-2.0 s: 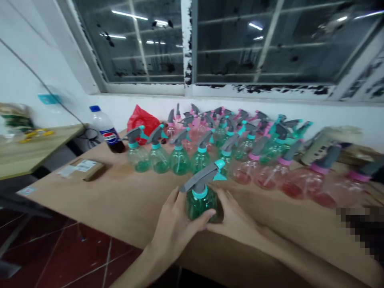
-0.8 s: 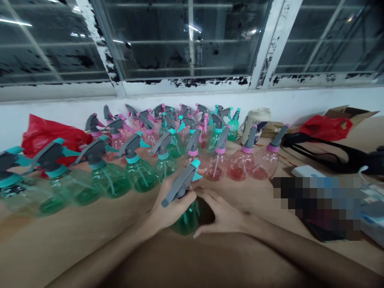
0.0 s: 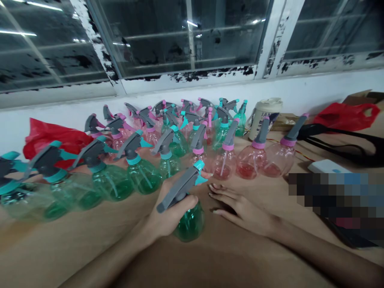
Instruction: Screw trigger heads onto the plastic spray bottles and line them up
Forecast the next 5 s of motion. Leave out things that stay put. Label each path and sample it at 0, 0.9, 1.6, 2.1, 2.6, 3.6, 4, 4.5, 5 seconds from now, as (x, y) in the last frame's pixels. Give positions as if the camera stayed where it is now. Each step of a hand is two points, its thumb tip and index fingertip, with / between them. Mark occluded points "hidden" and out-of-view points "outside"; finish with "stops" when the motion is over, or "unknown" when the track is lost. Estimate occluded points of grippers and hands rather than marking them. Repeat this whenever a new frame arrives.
left hand: (192, 195)/(194, 195) (194, 195)/(202, 189) (195, 197)/(204, 187) unknown

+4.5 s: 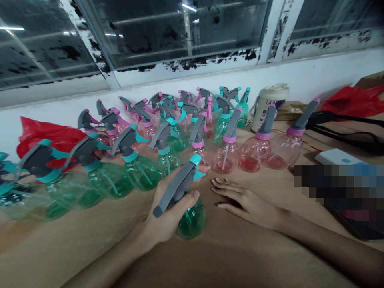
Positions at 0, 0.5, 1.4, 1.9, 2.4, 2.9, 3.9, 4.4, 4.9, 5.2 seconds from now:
green spray bottle with grey and teal trigger: (188, 206) (188, 205) hidden hidden (188, 211) (185, 218) outside outside outside outside
green spray bottle with grey and teal trigger: (22, 196) (22, 196) (22, 196) (22, 196) (22, 196) (22, 196) (22, 196) (22, 196) (22, 196) (17, 212)

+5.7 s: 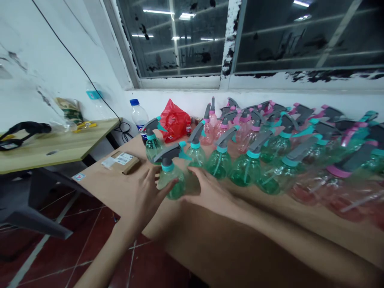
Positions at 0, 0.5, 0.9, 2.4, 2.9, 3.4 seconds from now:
green spray bottle with grey and teal trigger: (171, 176) (260, 214) (329, 237) (337, 227) (331, 226) (342, 225)
left hand: (177, 178)/(168, 170) (272, 229)/(251, 194) outside (352, 219)/(357, 204) (346, 217)/(344, 207) (348, 214)/(337, 213)
right hand: (182, 199)/(186, 168) (259, 252)/(248, 195) outside/(298, 216) (331, 249)/(315, 216) stops

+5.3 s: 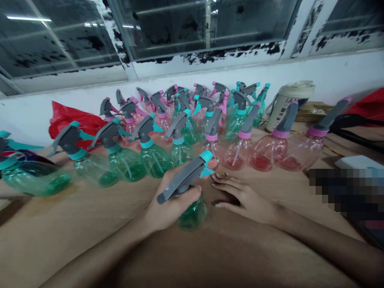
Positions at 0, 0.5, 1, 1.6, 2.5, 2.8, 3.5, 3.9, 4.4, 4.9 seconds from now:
green spray bottle with grey and teal trigger: (191, 200) (191, 200) (191, 200) (190, 199) (191, 199) (189, 201) (187, 206) (128, 235) (24, 223) (57, 182)
right hand: (220, 207)/(212, 185) (220, 207)/(211, 185) (221, 207)/(211, 185) (221, 207)/(211, 185) (220, 207)/(211, 185) (220, 207)/(212, 185) (218, 206)/(211, 187) (198, 210)/(193, 198) (144, 220)/(139, 210) (133, 217)/(129, 209)

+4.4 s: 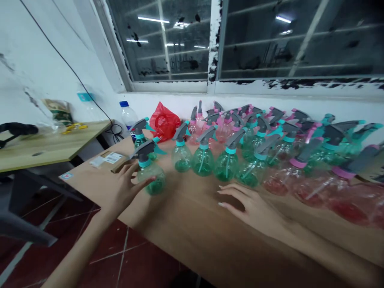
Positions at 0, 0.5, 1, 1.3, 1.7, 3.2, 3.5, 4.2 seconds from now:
green spray bottle with grey and teal trigger: (149, 171) (159, 152) (160, 145) stops
green spray bottle with grey and teal trigger: (181, 152) (181, 152) (181, 152) (181, 152) (180, 152) (283, 216) (287, 217) hidden
left hand: (153, 176)/(147, 167) (164, 154)/(156, 147) (164, 159)/(155, 147) (186, 153)/(178, 143) (186, 152)/(180, 144) (316, 237)/(305, 201) (330, 221)/(319, 188) unknown
right hand: (225, 204)/(220, 195) (211, 198)/(207, 191) (214, 198)/(209, 191) (219, 205)/(214, 196) (229, 216)/(224, 207) (288, 259)/(279, 205) (291, 265)/(277, 202) (292, 229)/(281, 205)

